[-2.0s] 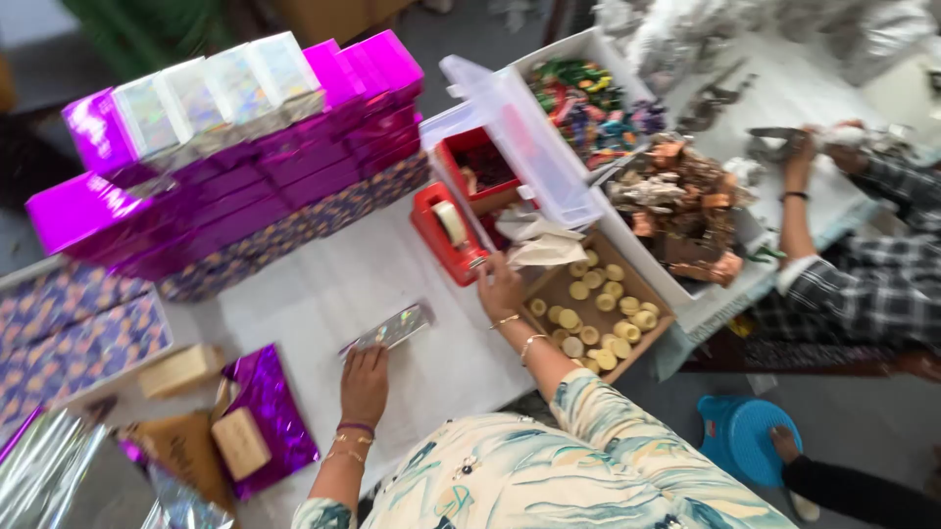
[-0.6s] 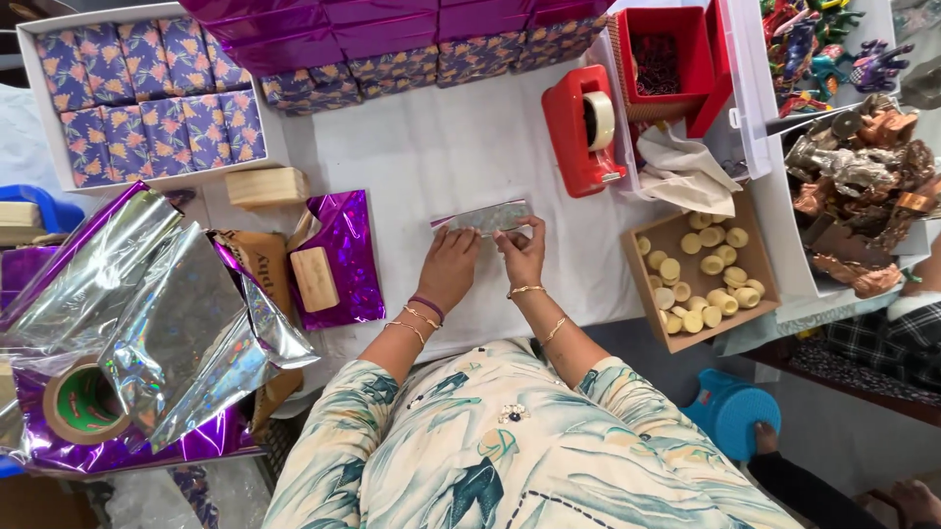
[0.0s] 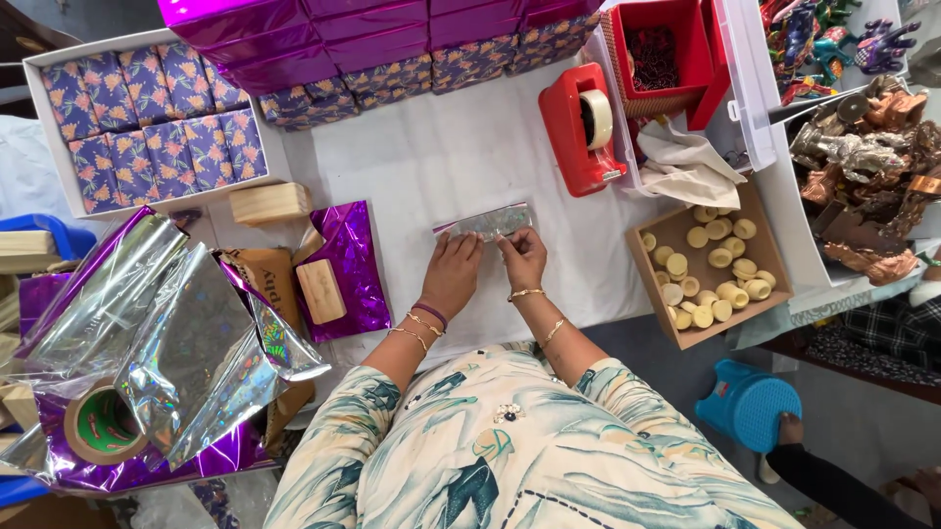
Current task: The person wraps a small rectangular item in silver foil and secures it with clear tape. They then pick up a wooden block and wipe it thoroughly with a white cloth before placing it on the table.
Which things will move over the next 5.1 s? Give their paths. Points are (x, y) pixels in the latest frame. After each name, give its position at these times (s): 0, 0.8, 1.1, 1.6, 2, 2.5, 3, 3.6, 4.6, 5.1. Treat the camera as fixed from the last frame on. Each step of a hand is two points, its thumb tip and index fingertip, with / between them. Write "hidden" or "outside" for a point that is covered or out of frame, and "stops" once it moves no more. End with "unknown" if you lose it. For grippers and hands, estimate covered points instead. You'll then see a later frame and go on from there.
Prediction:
small rectangular item in silver foil: (484, 225) (484, 223) (481, 225) (474, 231) (472, 226) (486, 247) (480, 242) (479, 242) (483, 238) (489, 244)
left hand: (471, 262)/(479, 236) (471, 263)/(477, 237) (470, 264)/(477, 237) (467, 274)/(477, 246) (470, 263)/(441, 235) (481, 259)/(478, 228) (476, 242)/(475, 230) (479, 249)/(458, 222) (485, 245)/(468, 222) (480, 249)/(484, 237)
right hand: (498, 236)/(514, 241) (504, 260)/(502, 231) (502, 243)/(499, 235) (492, 251)/(477, 219) (473, 258)/(496, 223) (479, 270)/(502, 227) (493, 238)/(497, 224) (486, 245)/(500, 225) (490, 244)/(501, 237) (495, 243)/(488, 229)

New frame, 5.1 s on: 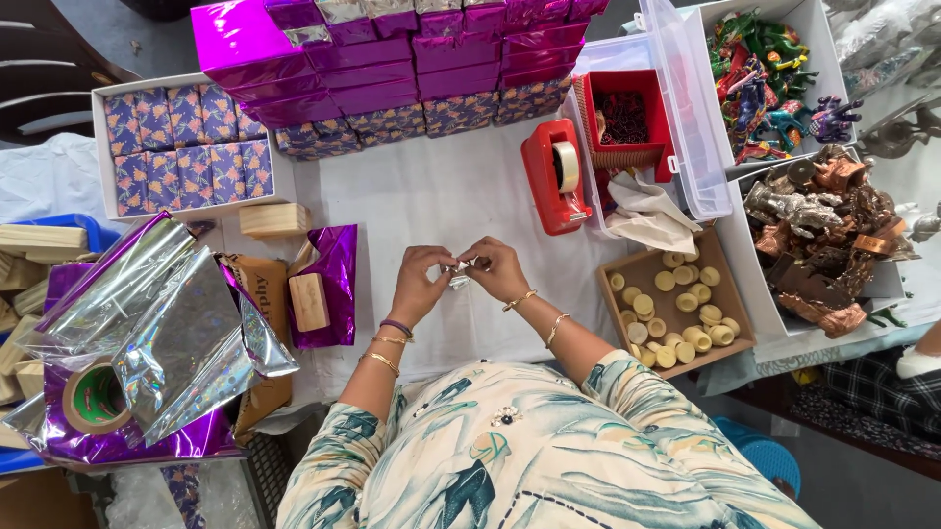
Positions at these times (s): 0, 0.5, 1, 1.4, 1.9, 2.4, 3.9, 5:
left hand: (449, 274)/(453, 263) (455, 274)/(435, 242) (460, 272)/(473, 209) (467, 261)/(453, 246) (455, 272)/(454, 250) (458, 264)/(460, 255) (436, 271)/(433, 248) (460, 276)/(454, 259)
right hand: (466, 271)/(460, 257) (467, 270)/(476, 258) (461, 268)/(463, 233) (460, 266)/(464, 236) (462, 269)/(460, 257) (462, 270)/(466, 245) (477, 277)/(464, 272) (577, 206)/(582, 202)

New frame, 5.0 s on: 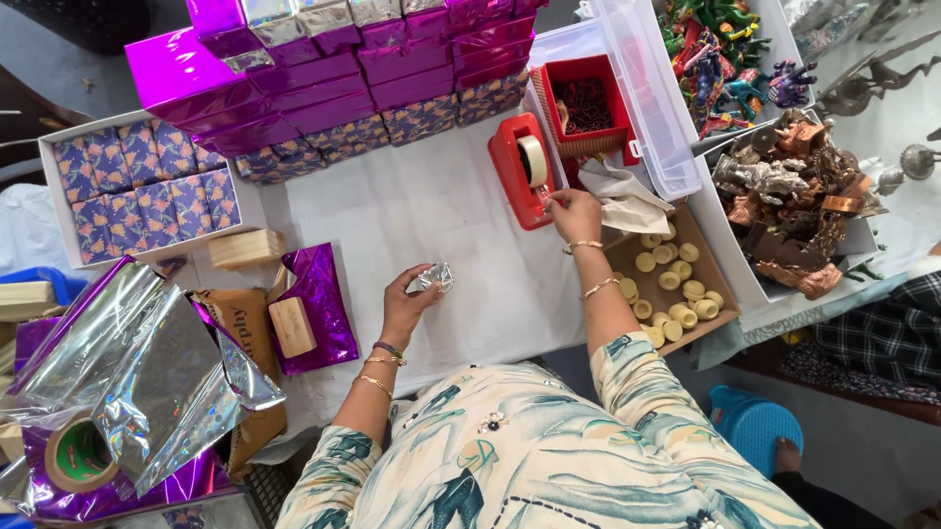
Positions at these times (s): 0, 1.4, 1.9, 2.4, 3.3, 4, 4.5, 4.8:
small rectangular item in silver foil: (432, 278) (433, 277) (436, 276) (436, 275) (438, 280) (448, 264) (446, 279) (451, 276)
left hand: (439, 284)/(432, 267) (439, 281)/(433, 265) (440, 281)/(435, 265) (439, 281)/(435, 267) (448, 297)/(431, 266) (447, 309)/(419, 260) (432, 279)/(433, 261) (451, 303)/(424, 250)
right hand: (548, 199)/(553, 195) (524, 247)/(525, 239) (450, 286)/(453, 281) (446, 282)/(451, 281) (450, 298)/(438, 252) (455, 281)/(455, 261) stops

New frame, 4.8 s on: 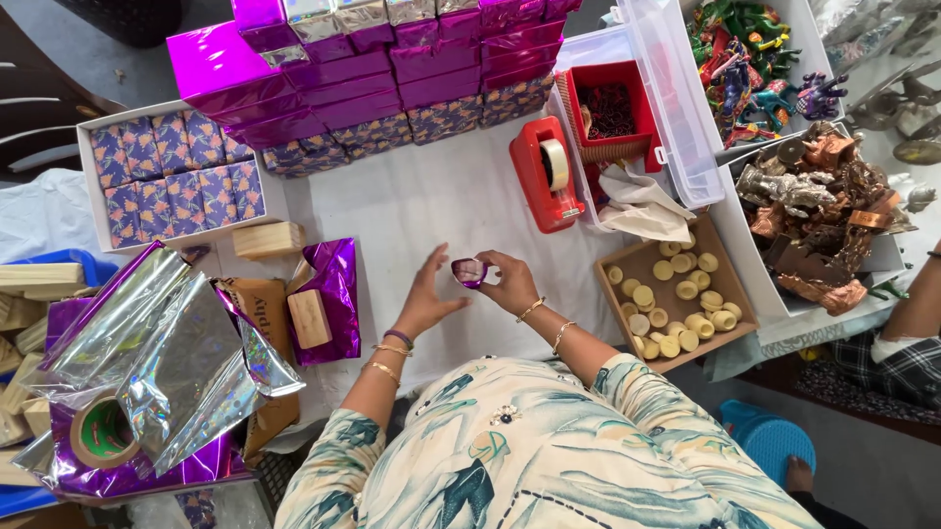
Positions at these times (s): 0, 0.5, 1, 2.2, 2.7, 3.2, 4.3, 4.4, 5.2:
left hand: (468, 300)/(444, 246) (471, 278)/(465, 266) (473, 278)/(467, 265) (462, 272)/(444, 244) (460, 272)/(444, 252) (455, 275)/(443, 252) (458, 294)/(464, 276) (458, 295)/(465, 274) (459, 276)/(460, 268)
right hand: (474, 284)/(477, 257) (472, 290)/(474, 252) (481, 269)/(490, 235) (469, 273)/(469, 264) (472, 271)/(470, 259) (471, 270)/(471, 259) (483, 284)/(500, 257) (484, 283)/(500, 260) (478, 267)/(487, 244)

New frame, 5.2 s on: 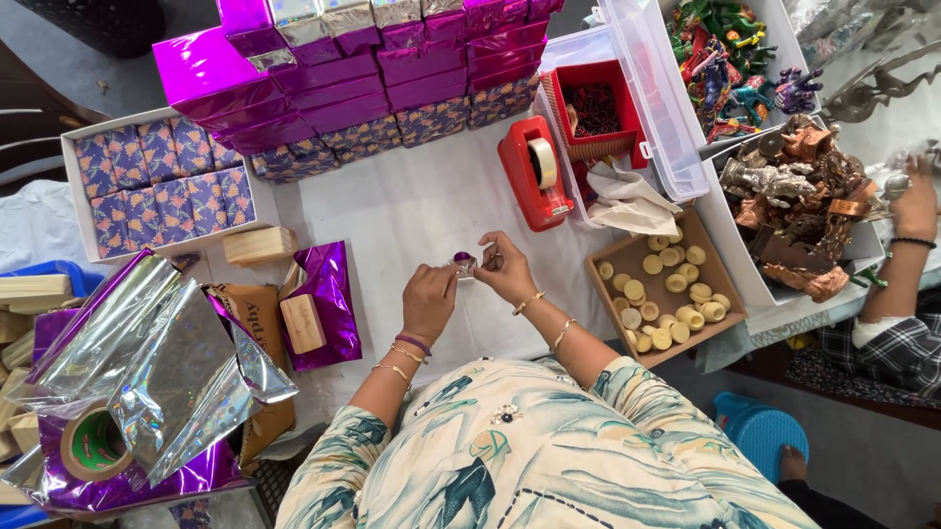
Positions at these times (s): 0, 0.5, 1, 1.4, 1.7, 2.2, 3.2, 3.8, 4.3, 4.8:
right hand: (473, 268)/(481, 245) (473, 271)/(471, 265) (474, 280)/(473, 272) (483, 278)/(477, 276) (483, 280)/(479, 280) (565, 201)/(568, 192) (564, 209)/(583, 194) (557, 214)/(572, 203) (504, 273)/(520, 266) (473, 261)/(491, 249)

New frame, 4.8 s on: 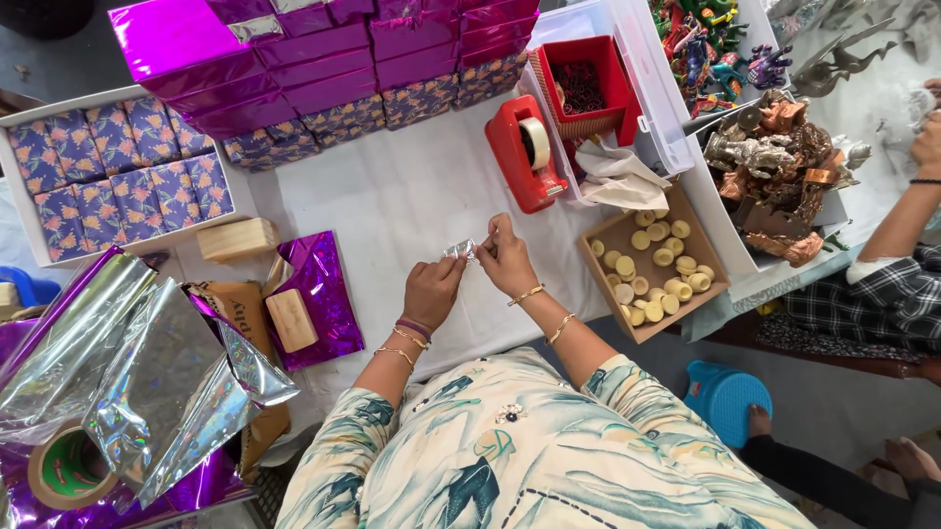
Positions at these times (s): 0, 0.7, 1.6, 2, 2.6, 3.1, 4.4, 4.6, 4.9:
small rectangular item in silver foil: (460, 253) (458, 252) (460, 254) (461, 249) (465, 250) (464, 252) (489, 242) (482, 244) (477, 254)
left hand: (456, 272)/(464, 256) (455, 270)/(463, 256) (456, 273)/(466, 257) (456, 270)/(464, 256) (461, 266)/(466, 254) (460, 267)/(466, 254) (491, 261)/(486, 244) (484, 264)/(482, 246) (479, 272)/(476, 257)
right hand: (475, 245)/(494, 232) (480, 248)/(498, 236) (472, 251)/(493, 238) (473, 252)/(497, 257) (483, 243)/(482, 240) (480, 250)/(477, 252) (502, 252)/(501, 216) (541, 206)/(544, 190) (572, 184)/(575, 175)

